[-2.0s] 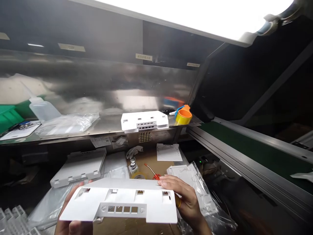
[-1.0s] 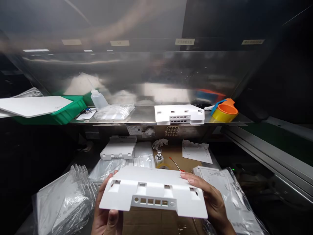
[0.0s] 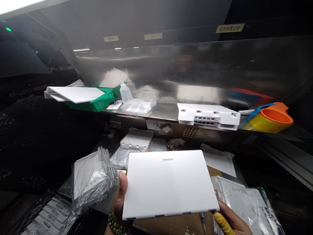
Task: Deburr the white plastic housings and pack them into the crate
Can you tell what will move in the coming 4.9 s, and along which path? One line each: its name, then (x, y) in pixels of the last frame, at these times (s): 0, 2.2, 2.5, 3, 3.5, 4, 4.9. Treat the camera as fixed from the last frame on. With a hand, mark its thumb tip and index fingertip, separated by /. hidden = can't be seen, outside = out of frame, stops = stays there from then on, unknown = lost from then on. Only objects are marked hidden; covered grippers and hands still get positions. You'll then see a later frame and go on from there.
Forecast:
white plastic housing: (169, 183) (122, 196) (130, 192) (139, 179) (132, 176) (135, 176) (145, 184)
small white wiping cloth: hidden (180, 175) (173, 171) (175, 155) (173, 152) (141, 181) (152, 181)
left hand: (120, 170)/(150, 166) (119, 205)/(118, 200) (126, 201)/(127, 195) (135, 190)/(136, 182) (131, 188)/(133, 178) (132, 193)/(138, 183) (140, 202)/(147, 193)
right hand: (215, 221)/(210, 196) (179, 175)/(181, 172) (172, 173)/(173, 169) (176, 155)/(176, 154) (177, 155)/(174, 156) (152, 180)/(146, 177) (159, 187)/(150, 185)

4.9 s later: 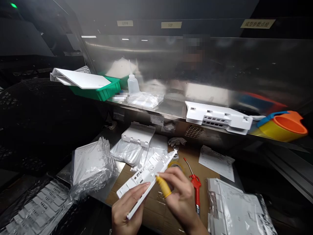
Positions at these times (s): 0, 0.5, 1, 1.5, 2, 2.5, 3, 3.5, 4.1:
white plastic housing: (148, 178) (145, 179) (144, 179) (144, 180) (144, 180) (144, 181) (144, 179) (142, 180) (133, 178)
small white wiping cloth: (157, 176) (183, 161) (152, 186) (145, 193) (151, 184) (151, 185) (154, 178) (186, 160) (176, 152)
left hand: (142, 195)/(150, 187) (140, 197)/(146, 190) (137, 201)/(147, 191) (137, 201)/(146, 192) (138, 200)/(146, 191) (139, 200)/(146, 190) (139, 198)/(146, 189) (135, 196)/(138, 188) (127, 190)/(128, 185)
right hand: (163, 183)/(155, 180) (185, 171)/(182, 162) (160, 192)/(154, 187) (155, 193)/(150, 188) (157, 189)/(151, 186) (156, 188)/(151, 185) (161, 180)/(156, 177) (189, 161)/(188, 160) (175, 154)/(176, 153)

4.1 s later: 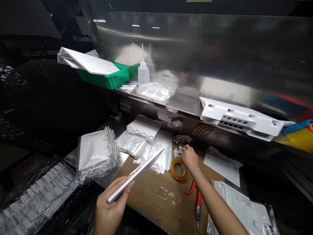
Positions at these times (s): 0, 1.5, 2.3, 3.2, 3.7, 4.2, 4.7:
white plastic housing: (138, 173) (146, 170) (144, 173) (150, 176) (157, 176) (160, 171) (159, 172)
small white wiping cloth: (181, 149) (149, 179) (156, 169) (168, 176) (177, 181) (178, 198) (152, 207)
left hand: (132, 184)/(132, 179) (141, 188)/(149, 181) (140, 189)/(147, 180) (139, 189)/(143, 181) (151, 190)/(153, 181) (146, 163)/(157, 161) (151, 160)/(148, 149)
right hand: (180, 152)/(181, 151) (157, 181)/(153, 179) (158, 178)/(153, 175) unknown

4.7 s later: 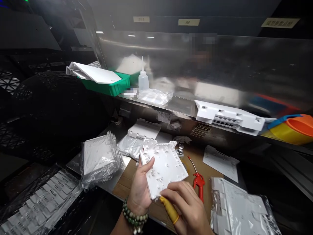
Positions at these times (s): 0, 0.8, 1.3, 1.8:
white plastic housing: (163, 168) (150, 174) (147, 181) (155, 190)
small white wiping cloth: (159, 196) (193, 181) (193, 170) (187, 160)
left hand: (155, 157)/(152, 148) (124, 161)/(140, 151) (122, 178)/(128, 165) (134, 192)/(125, 170)
right hand: (167, 201)/(160, 197) (203, 183)/(197, 179) (203, 174)/(195, 169) (198, 166)/(191, 160)

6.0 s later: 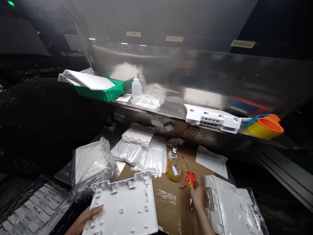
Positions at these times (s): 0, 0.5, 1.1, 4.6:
white plastic housing: (123, 208) (185, 191) (210, 199) (244, 213)
clear plastic bag: (156, 159) (156, 159) (158, 158) (245, 208)
left hand: (109, 202)/(112, 196) (155, 166)/(155, 169) (153, 163)/(151, 162) (180, 170)/(177, 165)
right hand: (188, 177)/(190, 177) (211, 196)/(200, 189) (241, 217)/(235, 208) outside/(229, 212)

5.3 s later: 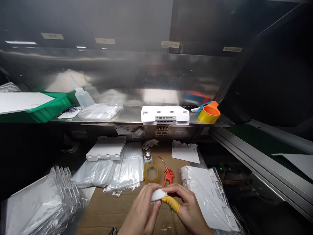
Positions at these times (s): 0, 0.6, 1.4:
small white wiping cloth: (158, 195) (157, 202) (163, 198)
left hand: (159, 201)/(163, 192) (156, 205)/(159, 204) (159, 202)/(160, 209)
right hand: (164, 198)/(161, 192) (160, 203)/(158, 204) (165, 199)/(164, 199)

